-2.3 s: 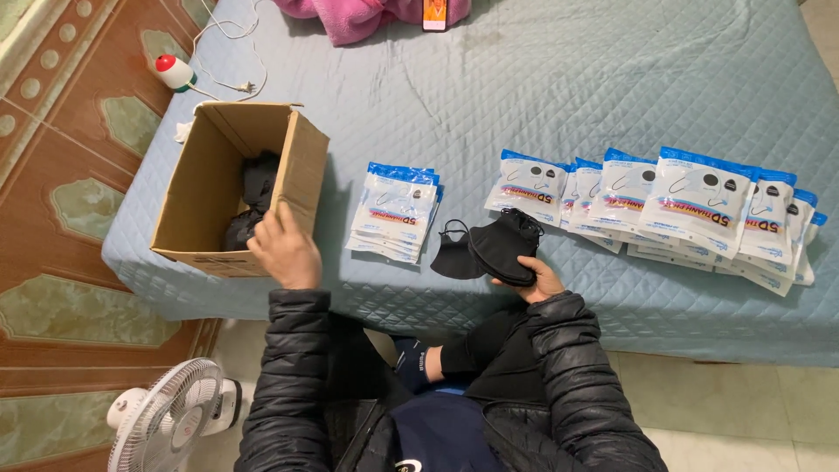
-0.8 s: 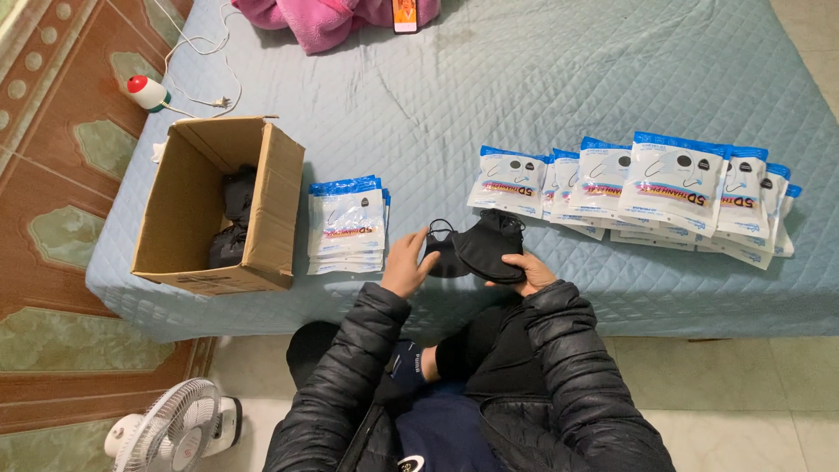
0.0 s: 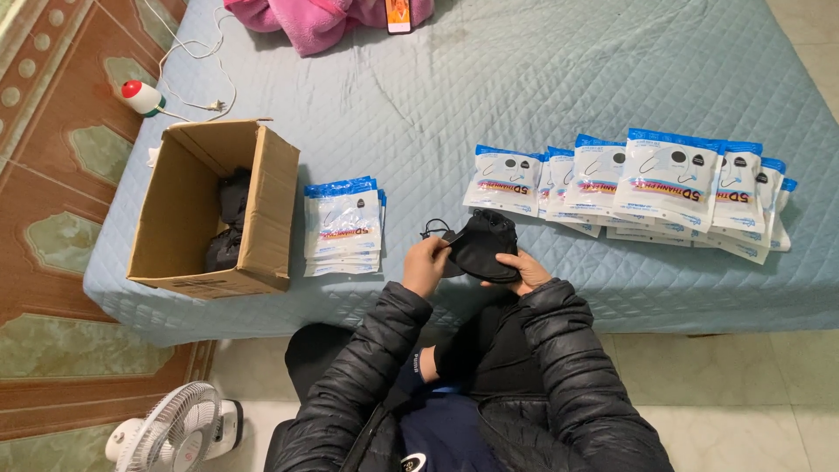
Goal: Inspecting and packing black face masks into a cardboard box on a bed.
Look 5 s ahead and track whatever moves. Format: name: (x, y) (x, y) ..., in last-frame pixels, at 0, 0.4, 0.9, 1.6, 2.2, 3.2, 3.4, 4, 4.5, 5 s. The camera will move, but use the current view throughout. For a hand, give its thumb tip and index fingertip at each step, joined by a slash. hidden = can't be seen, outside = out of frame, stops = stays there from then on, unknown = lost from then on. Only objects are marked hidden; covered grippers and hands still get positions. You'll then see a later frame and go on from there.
stack of black face masks: (489, 245) (497, 242) (514, 229) (505, 236) (496, 242) (504, 245) (511, 238) (509, 240) (485, 254) (482, 254)
black face mask: (477, 248) (463, 234) (441, 252) (448, 257) (448, 257) hidden hidden hidden hidden hidden
black face mask: hidden hidden hidden hidden hidden (455, 249) (438, 223) (441, 260) (431, 257) (431, 257)
left hand: (449, 250)/(447, 248) (433, 240)/(433, 235) (416, 259)/(415, 250) (438, 281)/(443, 262) (435, 274)/(441, 260) (429, 254)/(431, 246) (411, 233)/(412, 222) (415, 259)/(417, 249) (424, 259)/(414, 247) (423, 261)/(416, 263)
right hand: (496, 256)/(491, 244) (499, 252)/(497, 239) (519, 241)/(521, 231) (514, 246)/(511, 234) (505, 254)/(499, 240) (505, 250)/(504, 241) (514, 243)/(516, 232) (515, 247)/(516, 236) (493, 261)/(491, 249) (491, 259)/(488, 251)

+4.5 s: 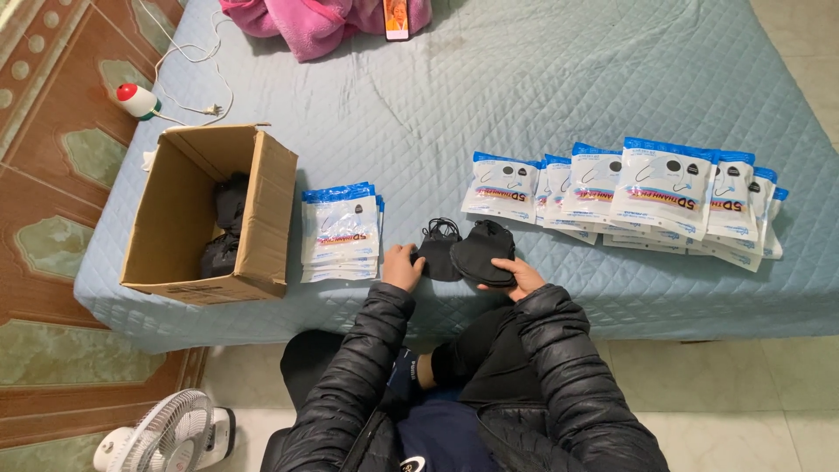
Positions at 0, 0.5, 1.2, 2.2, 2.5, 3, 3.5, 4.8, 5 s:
stack of black face masks: (484, 253) (481, 253) (483, 248) (480, 251) (483, 251) (501, 238) (500, 240) stops
black face mask: hidden hidden hidden (476, 251) (467, 251) (432, 236) (434, 250) stops
left hand: (423, 258)/(413, 246) (422, 260)/(415, 263) (413, 254)/(404, 244) (447, 257)/(442, 255) (440, 254)/(435, 251) (408, 247)/(404, 245) (413, 257)/(410, 247) stops
right hand: (492, 260)/(490, 248) (490, 258)/(487, 250) (497, 251)/(489, 250) (488, 257)/(486, 250) (488, 257)/(486, 248) (509, 245)/(508, 233) (509, 246)/(509, 236) stops

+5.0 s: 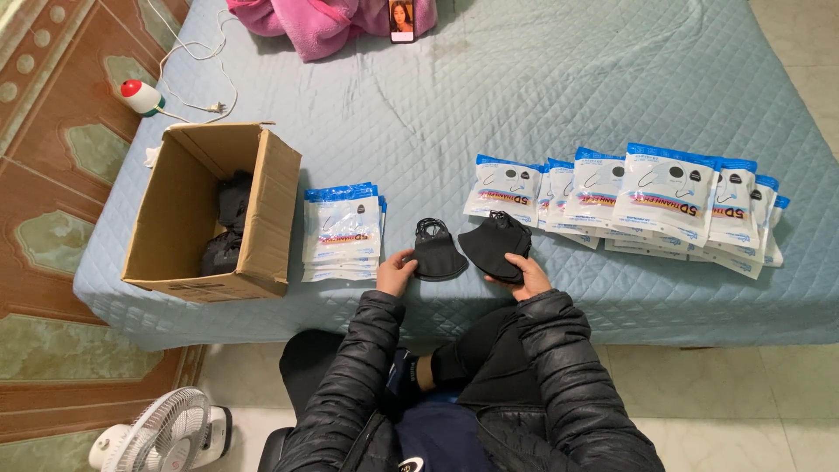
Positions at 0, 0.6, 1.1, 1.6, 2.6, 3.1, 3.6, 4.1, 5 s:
stack of black face masks: (496, 246) (484, 253) (483, 255) (483, 257) (506, 243) (503, 245) (500, 246) (492, 248) (481, 256)
black face mask: hidden hidden hidden (473, 258) (435, 248) stops
left hand: (417, 263)/(414, 251) (434, 258)/(429, 241) (452, 265)/(444, 247) (443, 264)/(441, 259) (412, 258)/(411, 247) (412, 262)/(410, 250) (409, 263)/(410, 251) (410, 263)/(406, 247) (447, 264)/(443, 252)
right hand: (505, 253)/(504, 242) (493, 261)/(490, 251) (489, 265)/(487, 255) (489, 265)/(488, 254) (509, 251)/(511, 238) (508, 253)/(510, 239) (506, 254)/(506, 241) (504, 252)/(500, 243) (486, 267)/(485, 256)

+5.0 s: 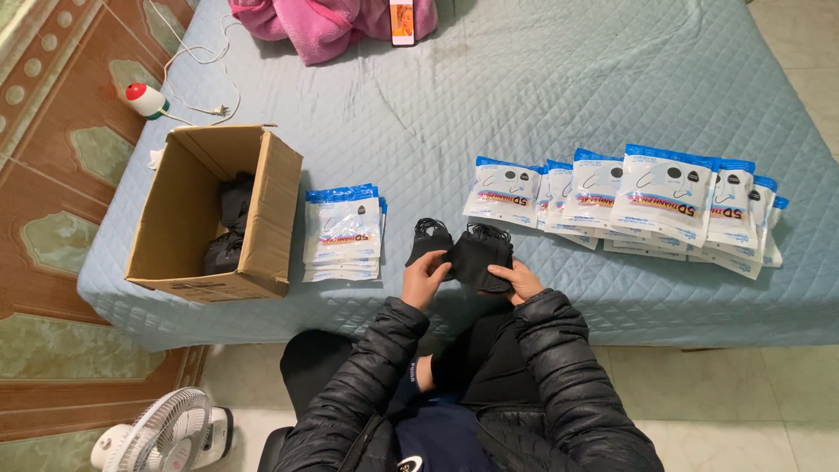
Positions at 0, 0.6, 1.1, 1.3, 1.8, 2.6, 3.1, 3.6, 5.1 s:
stack of black face masks: (482, 257) (498, 253) (502, 247) (501, 247) (497, 250) (488, 254) (478, 264) (480, 264) (500, 251)
black face mask: (477, 258) (448, 252) (431, 248) (434, 250) (435, 253) (430, 251) (430, 251) (430, 251) hidden
black face mask: hidden hidden hidden hidden hidden hidden hidden (472, 267) (434, 253)
left hand: (448, 265)/(444, 253) (422, 252)/(421, 249) (408, 259)/(404, 254) (410, 261)/(407, 252) (410, 263)/(408, 253) (407, 262)/(400, 249) (446, 269)/(440, 252) (443, 270)/(442, 266) (410, 262)/(407, 253)
right hand: (487, 267)/(486, 257) (496, 258)/(496, 247) (507, 252)/(506, 240) (507, 252)/(507, 240) (511, 248)/(506, 243) (497, 258)/(494, 249) (485, 273)/(483, 262) (488, 269)/(486, 258) (507, 253)/(503, 242)

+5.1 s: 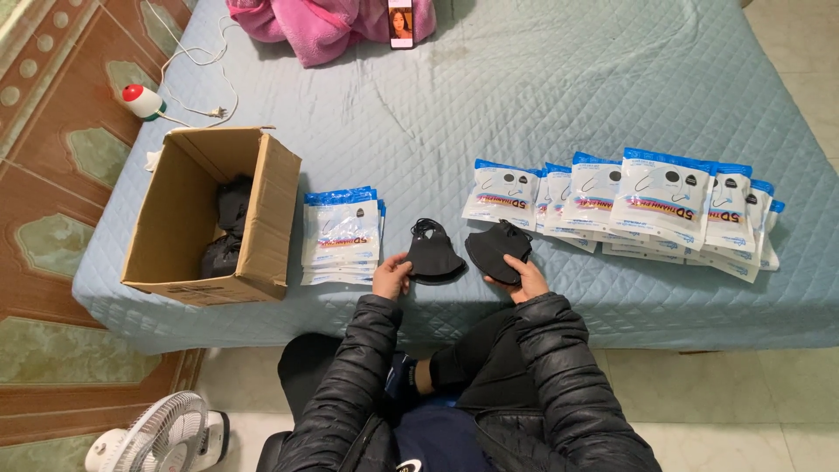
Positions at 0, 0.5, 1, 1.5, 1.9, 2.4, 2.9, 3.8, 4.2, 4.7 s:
stack of black face masks: (498, 252) (493, 252) (489, 253) (480, 262) (477, 265) (478, 263) (498, 250) (496, 252) (498, 257) (501, 265)
black face mask: hidden hidden hidden hidden hidden (469, 264) (439, 234) (433, 263) stops
left hand: (409, 262)/(406, 254) (410, 262)/(406, 253) (411, 263)/(408, 254) (428, 260)/(422, 247) (451, 269)/(445, 254) (439, 265)/(437, 263) (409, 242)/(410, 238) (421, 312)/(424, 314) (427, 358)/(418, 364) (433, 357)/(424, 362)
right hand: (505, 254)/(502, 243) (507, 252)/(499, 248) (501, 253)/(494, 250) (491, 265)/(486, 257) (486, 271)/(481, 259) (487, 269)/(484, 258) (501, 254)/(501, 245) (503, 255)/(500, 249) (509, 262)/(497, 252) (508, 270)/(507, 260)

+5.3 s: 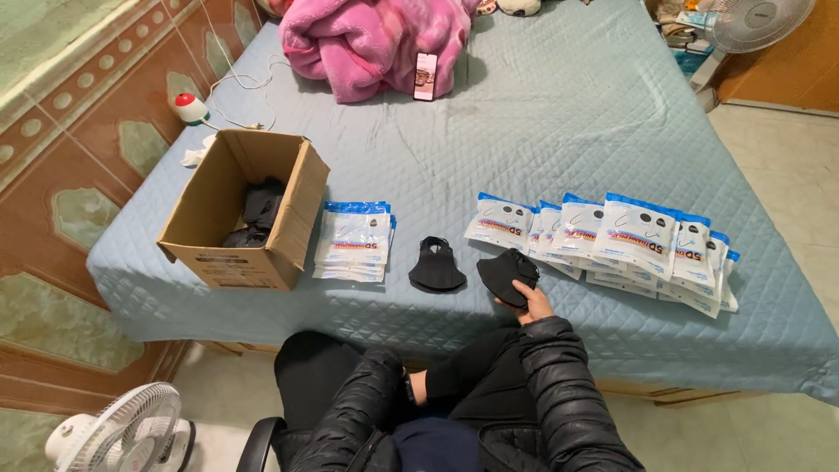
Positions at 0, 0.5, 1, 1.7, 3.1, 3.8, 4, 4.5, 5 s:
stack of black face masks: (507, 277) (506, 268) (501, 272) (498, 272) (475, 253) stops
left hand: (339, 366)/(331, 375) (374, 348)/(365, 358) (394, 322)/(385, 331) (384, 317)/(376, 316) (364, 315)/(357, 316) stops
right hand: (514, 280)/(512, 269) (515, 275)/(514, 262) (510, 278)/(510, 266) (506, 278)/(505, 266) (491, 255)/(477, 250) (491, 256)/(473, 255) (492, 259)/(476, 258) (489, 259)/(474, 257) (485, 260)/(479, 255)

